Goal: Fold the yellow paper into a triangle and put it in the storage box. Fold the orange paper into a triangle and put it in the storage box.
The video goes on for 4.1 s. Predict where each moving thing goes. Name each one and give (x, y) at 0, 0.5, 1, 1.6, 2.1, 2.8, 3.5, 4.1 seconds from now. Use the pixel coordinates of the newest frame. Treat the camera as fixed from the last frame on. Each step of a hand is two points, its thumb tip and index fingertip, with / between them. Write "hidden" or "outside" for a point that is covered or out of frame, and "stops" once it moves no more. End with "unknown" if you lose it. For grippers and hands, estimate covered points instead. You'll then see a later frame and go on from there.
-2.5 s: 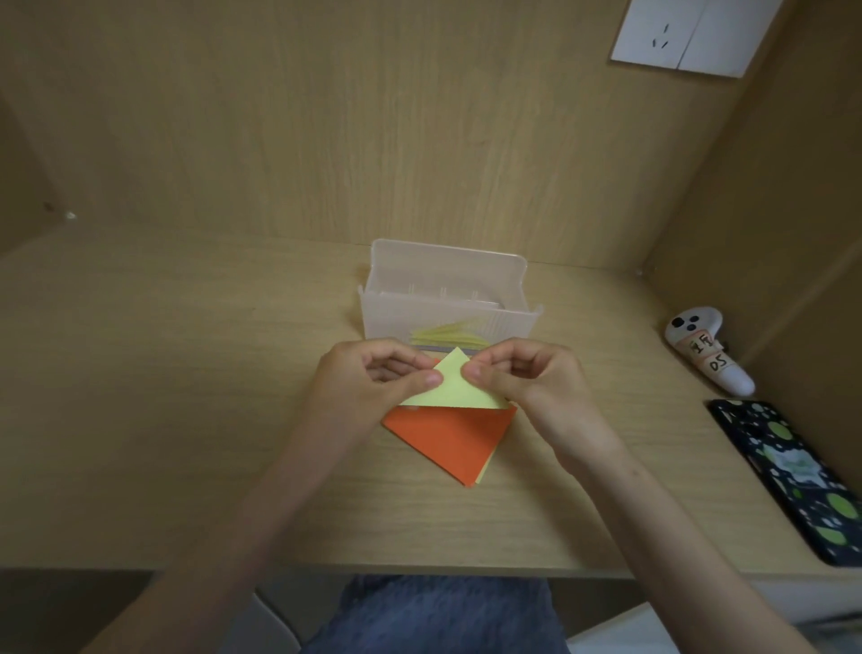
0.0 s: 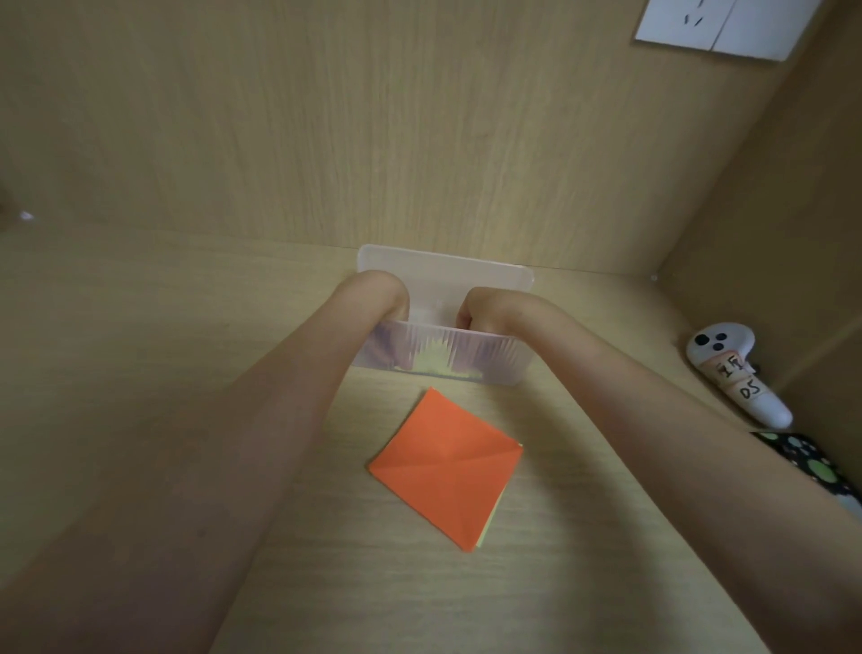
orange paper: (447, 465) (447, 465) (447, 465) (447, 465) (447, 465) (442, 453) (450, 450) (454, 439)
left hand: (391, 343)/(378, 342) (394, 353)/(383, 341) (396, 337)/(391, 335) (419, 322)/(416, 310) (421, 283)/(422, 278) (430, 452)/(423, 405) (428, 443)/(421, 414) (434, 432)/(433, 380)
right hand: (464, 340)/(461, 340) (460, 352)/(466, 343) (460, 367)/(466, 352) (466, 336)/(460, 330) (471, 339)/(472, 334) (446, 447)/(459, 417) (466, 424)/(482, 421) (476, 405)/(477, 410)

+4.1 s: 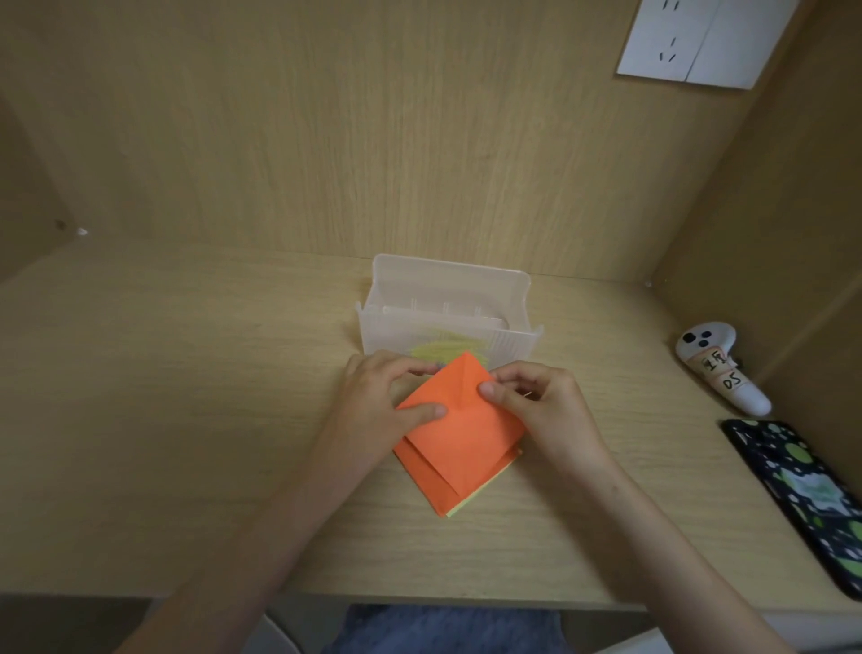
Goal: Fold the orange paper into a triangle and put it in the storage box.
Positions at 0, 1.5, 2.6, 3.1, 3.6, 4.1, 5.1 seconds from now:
orange paper: (461, 423) (457, 373) (448, 373) (446, 374) (446, 375) (445, 382) (446, 389)
left hand: (443, 411)/(442, 366) (454, 386)/(451, 372) (435, 378)/(429, 383) (432, 385)/(430, 382) (449, 411)/(434, 384) (453, 413)/(444, 393) (444, 418)/(442, 397)
right hand: (479, 388)/(480, 391) (464, 393)/(470, 394) (470, 380)/(467, 378) (467, 379)/(465, 381) (469, 379)/(469, 381) (468, 394)/(461, 391) (473, 425)/(477, 436)

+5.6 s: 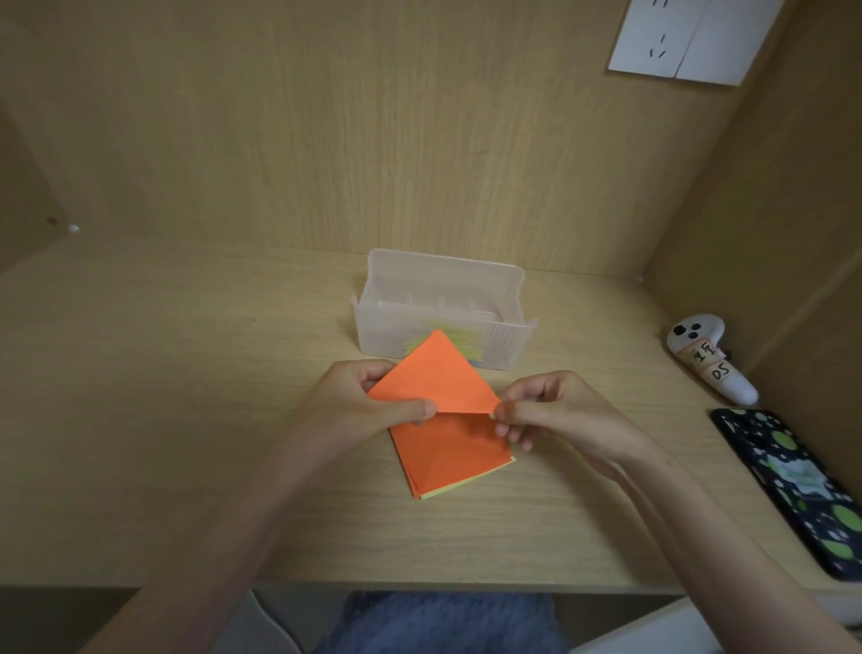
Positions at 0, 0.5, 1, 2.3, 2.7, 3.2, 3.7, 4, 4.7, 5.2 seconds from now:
orange paper: (436, 380) (437, 383) (445, 388) (459, 401) (462, 398) (479, 370) (444, 384) (451, 392) (441, 375) (438, 386)
left hand: (433, 408)/(430, 388) (434, 413)/(429, 394) (442, 427)/(440, 399) (387, 430)/(394, 418) (391, 427)/(398, 416) (407, 411)/(414, 393) (414, 379)/(417, 379) (424, 386)/(424, 384) (427, 395)/(430, 386) (416, 368)/(412, 355)
right hand: (493, 414)/(492, 422) (466, 411)/(463, 409) (449, 429)/(454, 433) (465, 435)/(474, 443) (469, 431)/(478, 438) (476, 405)/(480, 414) (472, 391)/(470, 350) (464, 415)/(444, 394) (466, 381)/(461, 389) (463, 383)/(462, 394)

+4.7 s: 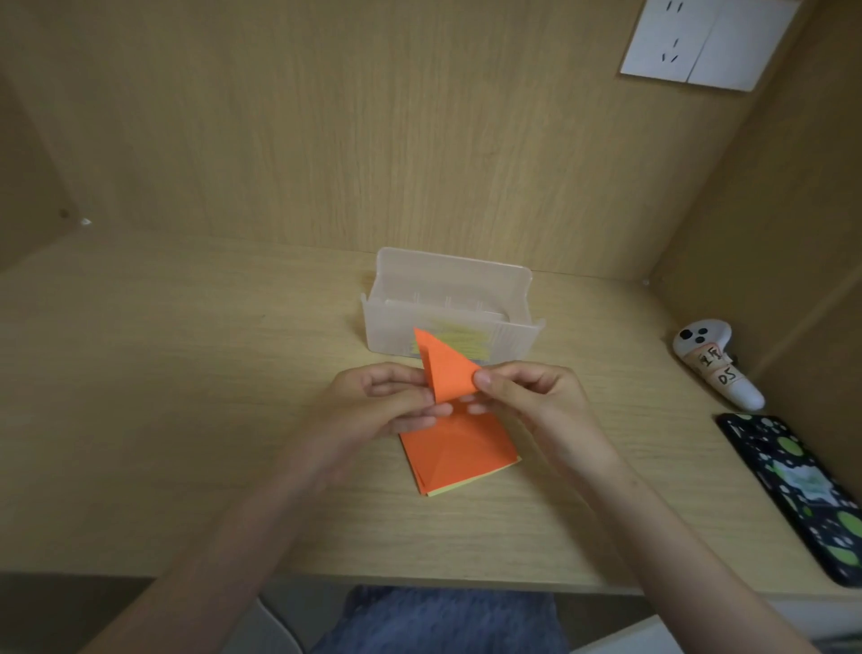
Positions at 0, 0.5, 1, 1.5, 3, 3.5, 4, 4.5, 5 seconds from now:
orange paper: (450, 373) (447, 384) (443, 386) (446, 392) (460, 389) (452, 398) (448, 399) (435, 399) (446, 395)
left hand: (436, 394)/(439, 384) (426, 366)/(422, 353) (423, 369)/(417, 354) (426, 370)/(418, 359) (455, 419)/(447, 406) (447, 426)/(439, 413) (443, 428)/(434, 416) (427, 422)/(419, 411) (444, 424)/(437, 417)
right hand: (475, 380)/(469, 388) (471, 382)/(471, 393) (464, 388)/(467, 385) (469, 391)/(470, 385) (453, 429)/(467, 436) (461, 426)/(466, 433) (476, 420)/(485, 430) (507, 411)/(508, 419) (457, 420)/(463, 426)

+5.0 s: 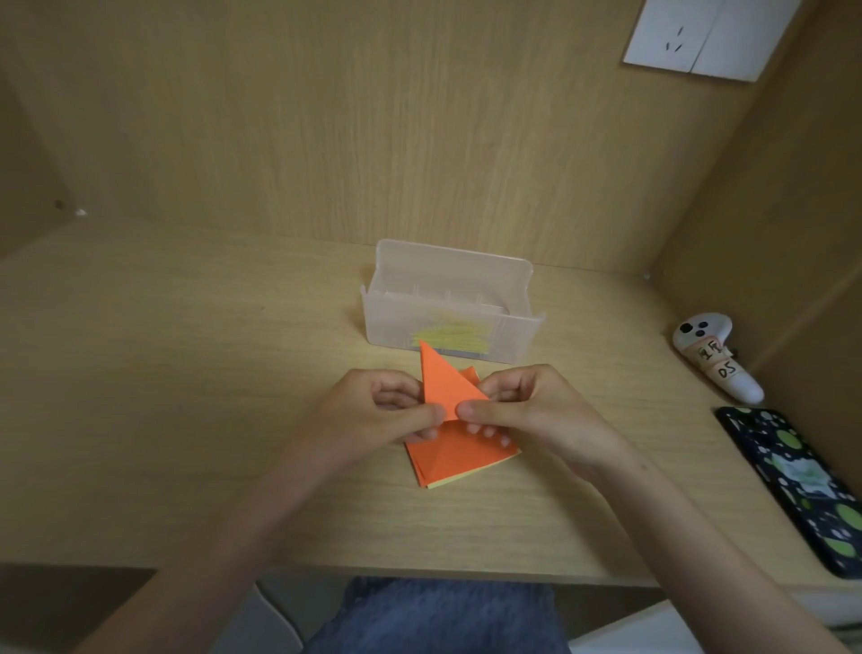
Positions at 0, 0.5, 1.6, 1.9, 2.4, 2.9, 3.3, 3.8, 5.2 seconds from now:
orange paper: (446, 387) (450, 383) (456, 414) (453, 419) (470, 389) (467, 271) (449, 310) (448, 338) (447, 342)
left hand: (444, 416)/(437, 409) (439, 414)/(438, 422) (446, 394)/(452, 397) (453, 399)/(455, 402) (432, 387)/(438, 388) (433, 269)/(436, 271) (422, 307)/(426, 302) (414, 324)/(419, 322) (419, 320)/(434, 326)
right hand: (457, 412)/(463, 418) (455, 411)/(462, 417) (447, 385)/(450, 381) (437, 383)/(444, 388) (468, 356)/(471, 357) (484, 274)/(485, 265) (470, 316)/(466, 306) (476, 325)/(467, 324) (466, 334)/(459, 327)

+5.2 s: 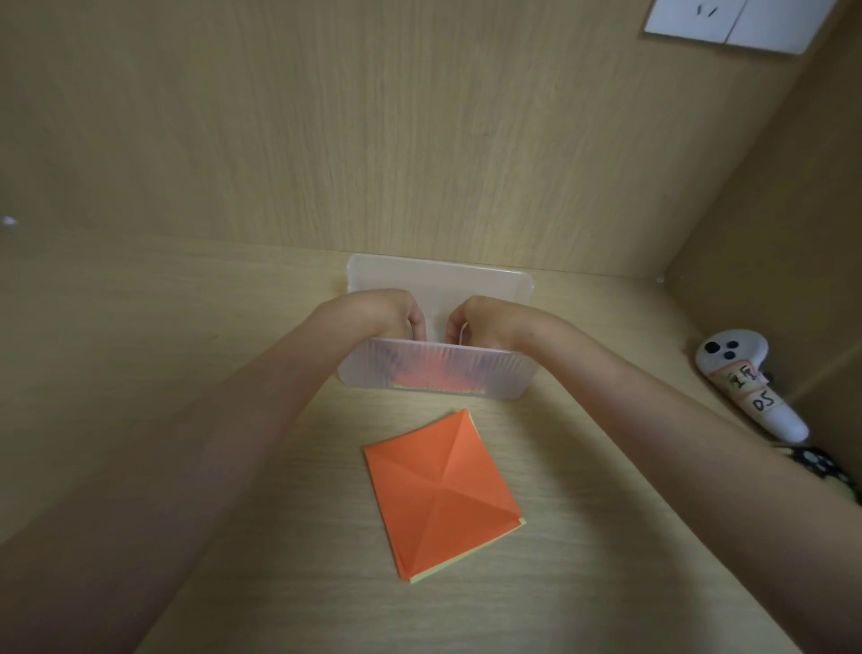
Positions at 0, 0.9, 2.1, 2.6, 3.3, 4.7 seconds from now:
left hand: (404, 346)/(421, 352) (411, 352)/(429, 361) (397, 352)/(413, 366) (393, 357)/(417, 358) (421, 277)/(432, 276) (427, 474)/(428, 425)
right hand: (458, 361)/(450, 354) (460, 353)/(445, 350) (468, 378)/(461, 377) (472, 373)/(468, 370) (481, 304)/(482, 312) (449, 441)/(458, 416)

